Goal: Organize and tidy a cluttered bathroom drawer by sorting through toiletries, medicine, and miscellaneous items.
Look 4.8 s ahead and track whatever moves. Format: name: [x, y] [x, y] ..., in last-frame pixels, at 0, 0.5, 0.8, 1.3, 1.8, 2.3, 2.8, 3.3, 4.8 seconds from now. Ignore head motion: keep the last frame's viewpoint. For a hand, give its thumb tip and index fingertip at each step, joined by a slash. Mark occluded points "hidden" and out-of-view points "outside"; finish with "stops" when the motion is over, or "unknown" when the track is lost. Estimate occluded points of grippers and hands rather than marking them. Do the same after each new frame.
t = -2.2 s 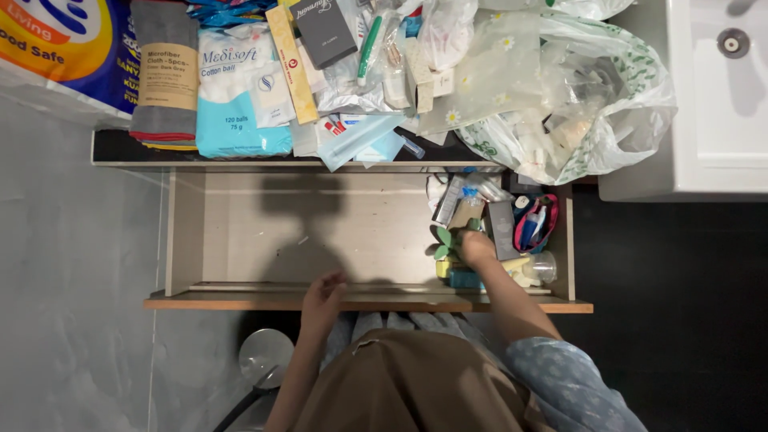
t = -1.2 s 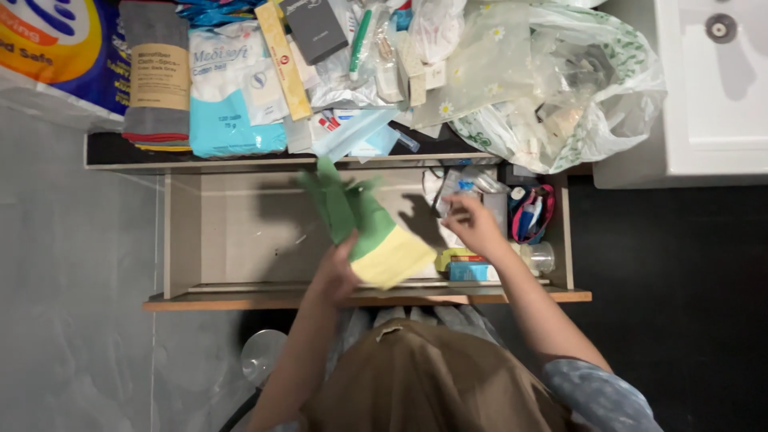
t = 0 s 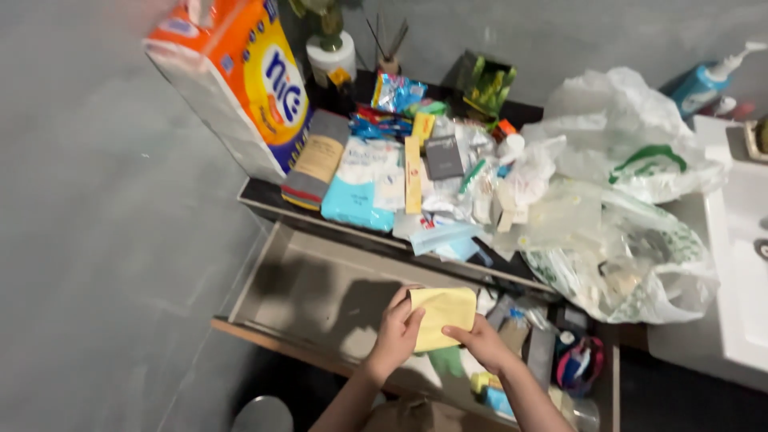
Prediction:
green and yellow rubber gloves: [442, 324] [523, 141] [527, 115] stops
slim dark gray box: [497, 312] [497, 312] [497, 312] [497, 312] [497, 312] [488, 327] [440, 324] [443, 311] [429, 343]
left hand: [423, 309]/[424, 295] [394, 314]/[391, 289] [397, 313]/[399, 290] [423, 341]/[427, 320] [409, 365]/[413, 345] [394, 367]/[396, 348] [404, 309]/[405, 292] [409, 351]/[412, 331] [444, 365]/[444, 343]
right hand: [446, 330]/[440, 315] [537, 146]/[535, 132] [563, 106]/[565, 92] [522, 358]/[515, 342] [460, 342]/[469, 319] [492, 354]/[502, 353] [472, 353]/[477, 343] [480, 286]/[476, 270] [454, 357]/[448, 341]

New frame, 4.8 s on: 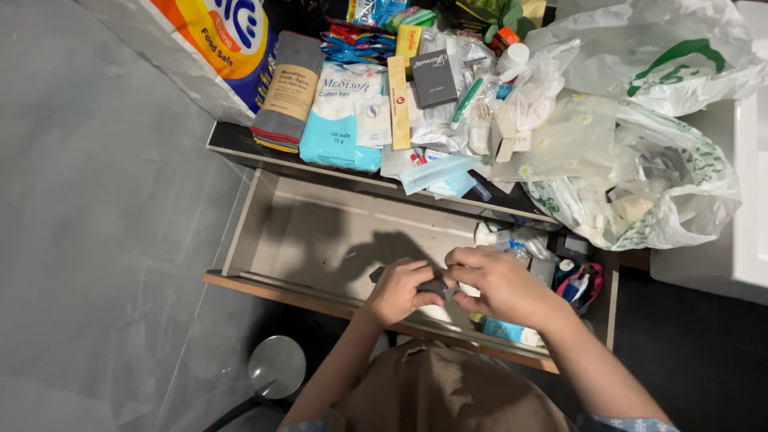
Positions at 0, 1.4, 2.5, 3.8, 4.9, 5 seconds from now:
slim dark gray box: [430, 286] [424, 278] [456, 307] [474, 63] stops
left hand: [446, 306]/[447, 282] [435, 302]/[434, 262] [454, 334]/[467, 291] [384, 264]/[371, 233] [398, 288]/[392, 266] [408, 286]/[402, 264]
right hand: [457, 298]/[451, 282] [450, 295]/[440, 277] [464, 307]/[462, 320] [507, 138]/[513, 120] [493, 258]/[484, 248] [488, 260]/[480, 250]

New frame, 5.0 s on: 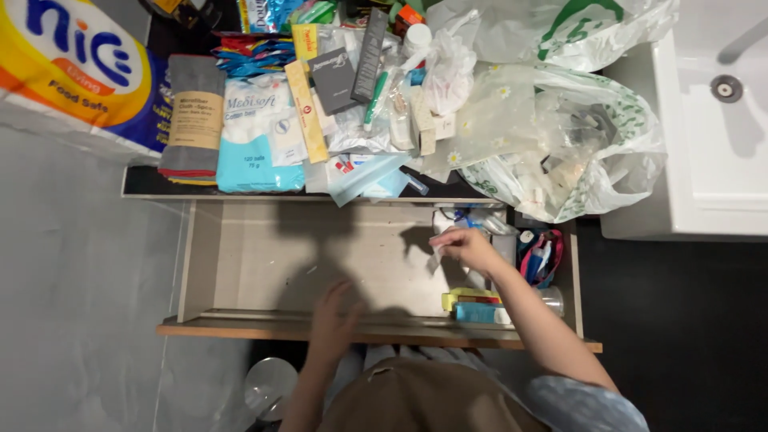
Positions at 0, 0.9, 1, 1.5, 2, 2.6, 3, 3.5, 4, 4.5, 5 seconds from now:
long off-white flat packet: [438, 253] [481, 196] [487, 188] [522, 139] stops
small white square packet: hidden hidden hidden hidden hidden [418, 237] [406, 234] [347, 245] stops
shiny blue sachet: [466, 221] [466, 221] [466, 221] [466, 221] [466, 221] [466, 221] [466, 221] [466, 221] [466, 221] [466, 221] [445, 243]
left hand: [358, 305]/[349, 283] [381, 297]/[382, 281] [375, 298]/[375, 282] [339, 314]/[339, 299] [322, 323]/[322, 310] [317, 325]/[316, 314] [318, 324]/[320, 313] [315, 325]/[316, 312] [337, 340]/[340, 322] [366, 347]/[365, 338] [363, 354]/[361, 345]
right hand: [442, 253]/[433, 244] [547, 169]/[544, 158] [530, 178]/[531, 151] [430, 251]/[427, 236] [429, 242]/[426, 232] [430, 248]/[428, 239] [425, 240]/[423, 233] [418, 261]/[419, 252] [444, 238]/[445, 241] [467, 256]/[463, 240] [446, 249]/[453, 232]

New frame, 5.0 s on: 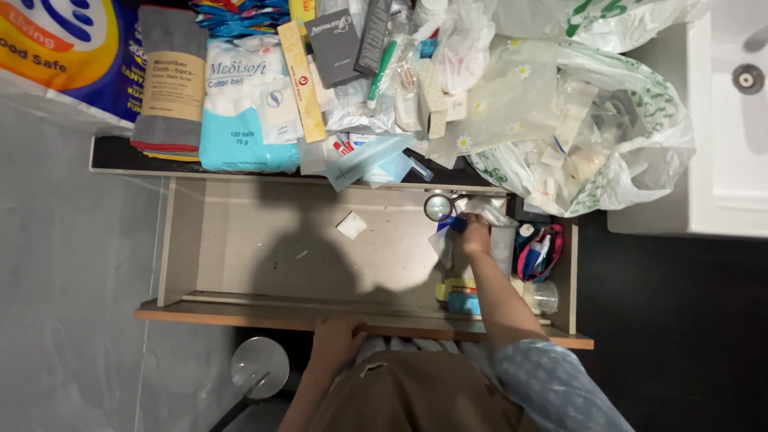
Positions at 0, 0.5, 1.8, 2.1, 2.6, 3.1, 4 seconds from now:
shiny blue sachet: [452, 223] [454, 238] [589, 148] stops
translucent white plastic packet: [442, 246] [442, 246] [442, 246] [452, 255] [493, 247] [602, 116] [602, 116]
light green sachet: hidden hidden [458, 234] [458, 234] [458, 234] [458, 234] [443, 248]
left hand: [365, 336]/[362, 326] [363, 332]/[362, 323] [364, 327]/[365, 317] [364, 325]/[364, 317] [367, 319]/[366, 313] [366, 319]/[364, 312] [364, 330]/[365, 321]
right hand: [454, 229]/[461, 212] [465, 236]/[467, 234] [438, 264]/[444, 237] [446, 256]/[447, 250] [487, 240]/[486, 222] [617, 146]/[678, 124] [456, 252]/[458, 232]

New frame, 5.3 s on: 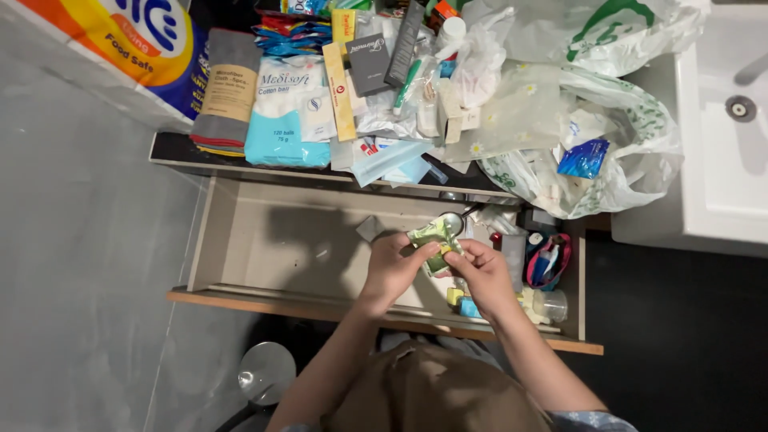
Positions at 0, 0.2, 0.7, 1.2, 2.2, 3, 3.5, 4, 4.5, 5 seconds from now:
light green sachet: [434, 244] [434, 247] [581, 119] [568, 130] stops
black magnifying glass: [450, 222] [450, 222] [450, 222] [445, 228] [414, 259] [290, 83] [298, 89] stops
left hand: [435, 249]/[435, 245] [433, 249]/[435, 247] [390, 277]/[380, 250] [371, 342]/[358, 298] [372, 341]/[358, 302] [365, 308]/[360, 298] [375, 332]/[366, 311] [348, 322]/[360, 300] [352, 325]/[363, 299] [369, 334]/[365, 297]
right hand: [449, 256]/[442, 249] [446, 266]/[442, 253] [581, 162]/[592, 123] [453, 257]/[452, 226] [443, 257]/[440, 249] [316, 109]/[315, 124] [352, 282]/[343, 274] [414, 261]/[431, 227] [417, 260]/[421, 231] [420, 259]/[426, 245]

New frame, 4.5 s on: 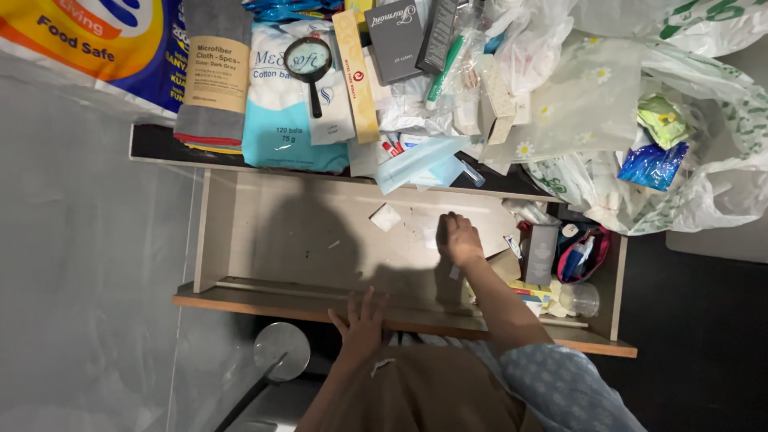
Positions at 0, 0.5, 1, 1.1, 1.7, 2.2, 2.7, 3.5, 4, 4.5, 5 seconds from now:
clear plastic strip: hidden [423, 230] [436, 236] [439, 237] [430, 228] [443, 252] hidden hidden hidden hidden hidden
left hand: [371, 321]/[383, 294] [389, 331]/[385, 293] [391, 335]/[386, 293] [389, 339]/[383, 294] [393, 334]/[384, 292] [392, 331]/[383, 291] [389, 334]/[382, 305] [387, 340]/[378, 313] [386, 331]/[379, 303] [388, 331]/[385, 301] [377, 333]/[377, 300]
right hand: [441, 248]/[447, 214] [444, 245]/[451, 229] [455, 252]/[457, 230] [453, 251]/[461, 230] [446, 254]/[456, 234] [466, 255]/[468, 250] [694, 147]/[743, 104] [489, 229]/[491, 227] [481, 272]/[477, 253] [471, 321]/[469, 310] [468, 334]/[476, 316]

